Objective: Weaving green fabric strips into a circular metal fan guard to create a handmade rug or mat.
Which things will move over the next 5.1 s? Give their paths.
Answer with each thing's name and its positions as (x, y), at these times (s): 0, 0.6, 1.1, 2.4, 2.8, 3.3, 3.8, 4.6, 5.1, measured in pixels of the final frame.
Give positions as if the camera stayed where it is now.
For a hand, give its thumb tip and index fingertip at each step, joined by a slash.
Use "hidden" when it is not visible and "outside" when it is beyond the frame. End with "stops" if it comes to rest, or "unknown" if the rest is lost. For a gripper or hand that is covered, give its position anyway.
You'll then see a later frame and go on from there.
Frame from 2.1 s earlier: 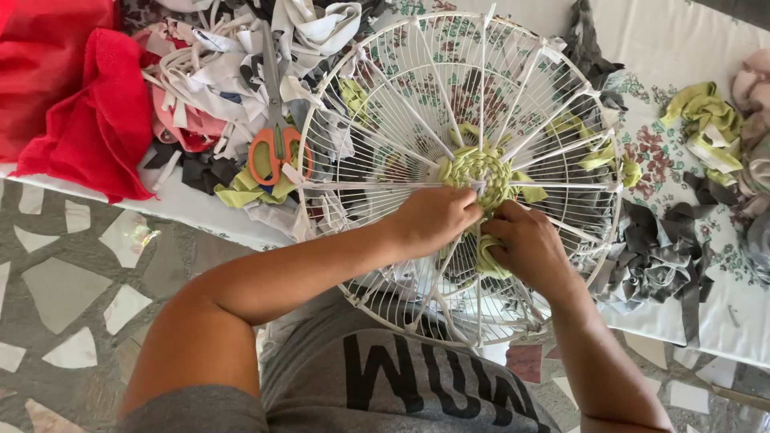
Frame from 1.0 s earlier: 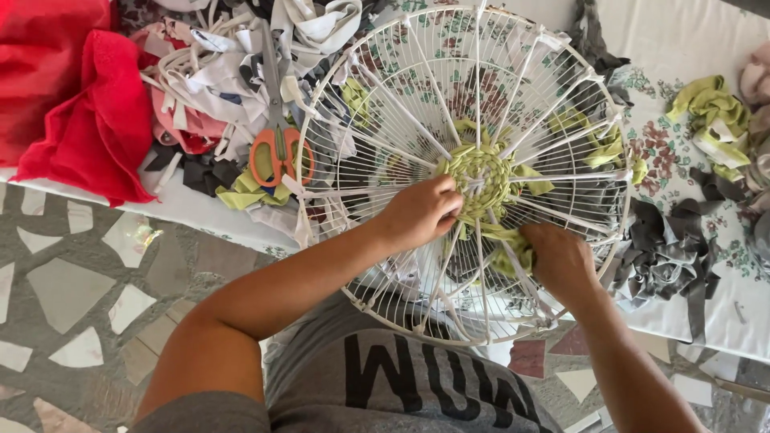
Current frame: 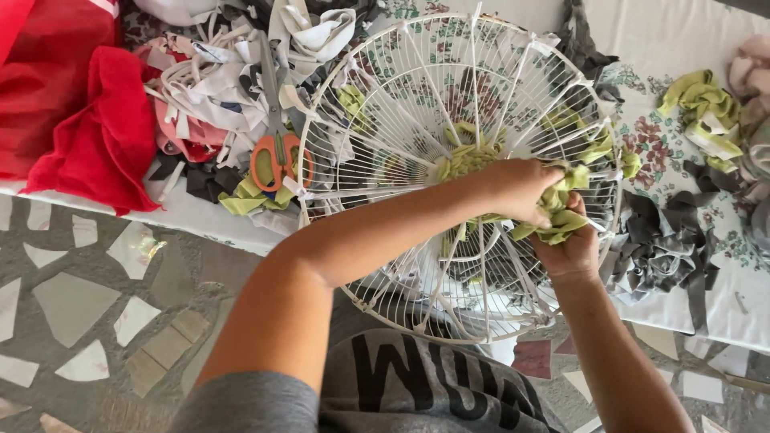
long green fabric strip, bunched up: (557, 207) (586, 150) (635, 121) (547, 161) (556, 151) (562, 164) (565, 164) (575, 168) (576, 168)
left hand: (542, 223)/(552, 181) (569, 174)/(581, 149) (576, 137)/(605, 97) (470, 219)/(464, 207) (475, 202)/(475, 199) (480, 222)/(487, 197) (480, 231)/(492, 191) (476, 187)/(485, 186) (506, 166)/(520, 136)
right hand: (567, 209)/(569, 198) (571, 219)/(587, 185) (600, 148)/(604, 110) (522, 187)/(508, 170) (538, 200)/(519, 144) (516, 184)/(515, 178) (522, 169)/(519, 160) (543, 190)/(539, 175) (538, 178)/(533, 162)

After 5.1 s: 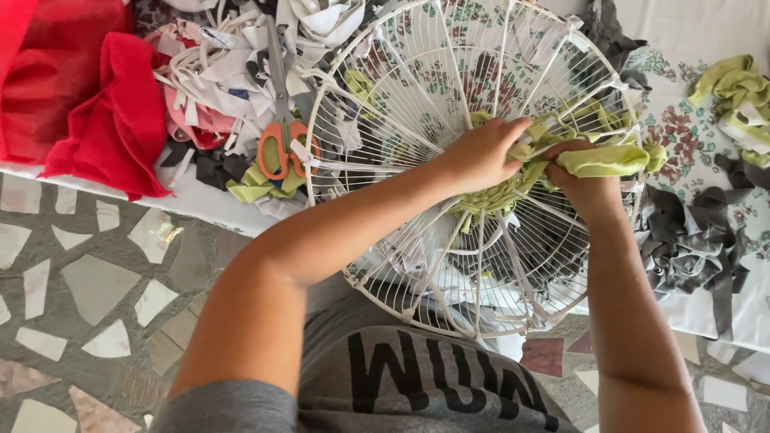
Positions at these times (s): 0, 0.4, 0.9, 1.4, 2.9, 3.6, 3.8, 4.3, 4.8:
long green fabric strip, bunched up: (590, 158) (601, 153) (619, 162) (606, 165) (563, 79) (505, 56) (519, 34) (473, 18) (436, 35)
left hand: (515, 156)/(530, 125) (596, 81)/(593, 82) (577, 155)/(583, 153) (535, 153)/(554, 144) (548, 70)/(556, 48) (492, 49)/(492, 28) (500, 41)/(500, 13) outside outside
right hand: (550, 169)/(544, 152) (555, 180)/(559, 151) (569, 163)/(582, 135) (557, 163)/(568, 153) (594, 138)/(603, 131) (537, 112)/(541, 68) (539, 107)/(543, 83) (577, 57)/(565, 43) (511, 140)/(512, 129)

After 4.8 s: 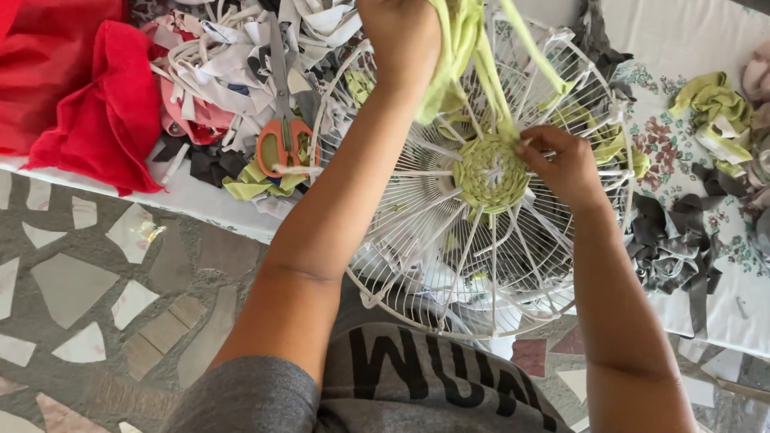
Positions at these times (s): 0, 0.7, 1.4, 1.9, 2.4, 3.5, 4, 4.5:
long green fabric strip, bunched up: (460, 42) (477, 73) (497, 108) (467, 102) (478, 145) (460, 38) (507, 67) (540, 56)
left hand: outside outside/(457, 10) (480, 114)/(508, 60) (459, 57)/(464, 33) (452, 170)/(482, 143) (457, 5)/(463, 7) (511, 82)/(506, 60) (530, 78)/(529, 60)
right hand: (518, 149)/(520, 138) (542, 128)/(527, 86) (543, 75)/(544, 64) (510, 150)/(506, 105) (505, 123)/(495, 110) (482, 142)/(477, 103) (484, 126)/(500, 65) (514, 72)/(528, 43)

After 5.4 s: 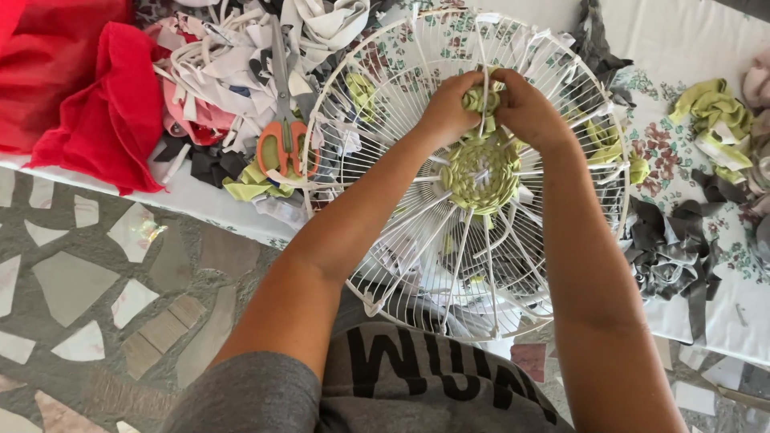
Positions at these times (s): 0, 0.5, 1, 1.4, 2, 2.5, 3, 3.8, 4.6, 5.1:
long green fabric strip, bunched up: (481, 100) (382, 22) (468, 126) (466, 124) (432, 146) (438, 143) (424, 148) (419, 178) (409, 180) (420, 156)
left hand: (471, 122)/(486, 78) outside (474, 121)/(461, 110) (470, 128)/(463, 121) (438, 143)/(436, 136) (436, 138)/(433, 135) (427, 111)/(427, 128) (417, 175)/(406, 148) (430, 164)/(424, 164) (439, 128)/(432, 142)
right hand: (498, 116)/(487, 77) (538, 92)/(537, 79) (502, 117)/(496, 104) (506, 113)/(501, 102) (496, 120)/(491, 110) (493, 124)/(487, 113) (485, 125)/(479, 115) (457, 148)/(451, 136) (449, 138)/(448, 137) (470, 128)/(458, 120)

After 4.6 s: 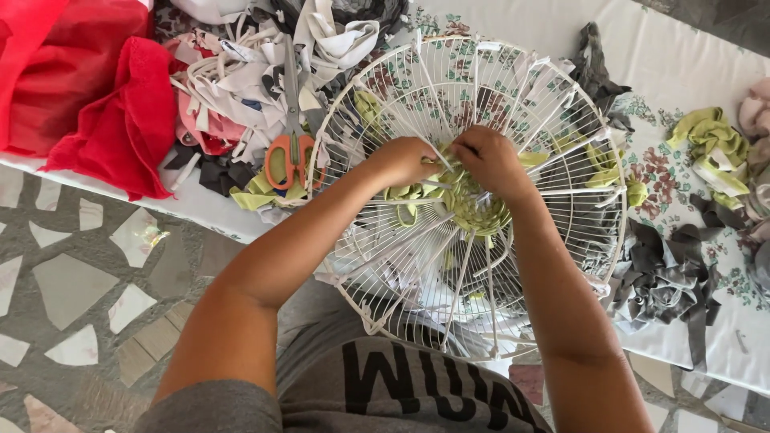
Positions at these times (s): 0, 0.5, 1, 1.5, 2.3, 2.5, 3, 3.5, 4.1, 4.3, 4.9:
long green fabric strip, bunched up: (415, 190) (427, 166) (425, 187) (427, 196) (389, 205) (391, 210) (401, 220) (387, 220) (385, 224) (383, 231) (425, 243)
left hand: (436, 175)/(430, 175) (447, 140)/(439, 153) (432, 182)/(423, 178) (426, 184)/(434, 178) (380, 178)/(389, 182) (371, 204)/(381, 202) (410, 213)/(416, 213) (406, 219)/(399, 217) (404, 200)/(394, 202) (420, 198)/(400, 209) (421, 190)/(411, 201)
right hand: (455, 150)/(454, 149) (476, 141)/(464, 133) (471, 144)/(462, 136) (457, 168)/(454, 156) (468, 164)/(462, 154) (467, 163)/(462, 154) (469, 157)/(465, 149) (431, 249)/(430, 237) (423, 249)/(424, 232) (406, 244)/(408, 208) (425, 260)/(405, 241)

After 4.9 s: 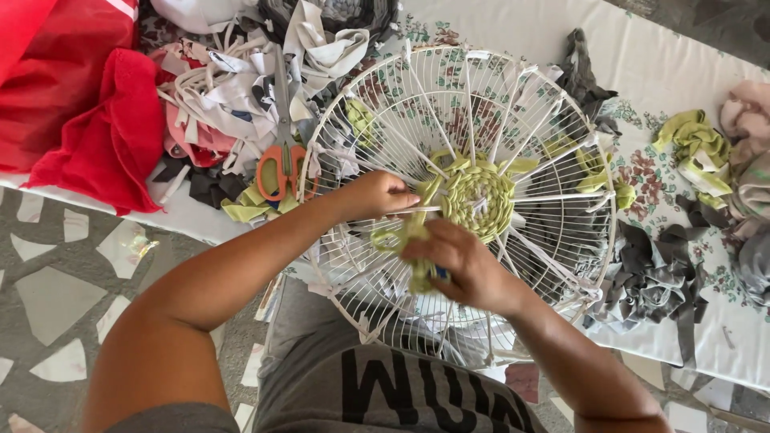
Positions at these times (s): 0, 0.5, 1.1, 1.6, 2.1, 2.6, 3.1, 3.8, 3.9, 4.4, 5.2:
long green fabric strip, bunched up: (417, 253) (511, 266) (483, 249) (483, 249) (483, 249) (483, 249) (494, 267) (514, 272) (519, 276) (418, 309) (433, 279)
left hand: (413, 200)/(403, 211) (447, 197)/(412, 201) (415, 200)/(405, 201) (416, 200)/(416, 191) (419, 204)/(420, 188) (412, 211)/(412, 203) (421, 213)/(424, 206) (436, 234)/(444, 221) (448, 261)/(463, 194) (425, 310)/(463, 253) (435, 272)/(438, 281)
right hand: (418, 270)/(398, 252) (498, 248)/(488, 256) (456, 173)/(451, 170) (462, 162)/(451, 157) (443, 167)/(445, 171) (467, 186)/(457, 175) (486, 241)/(473, 244) (514, 266)/(502, 255) (505, 269)/(497, 261) (459, 326)/(437, 290) (432, 299)/(441, 246)

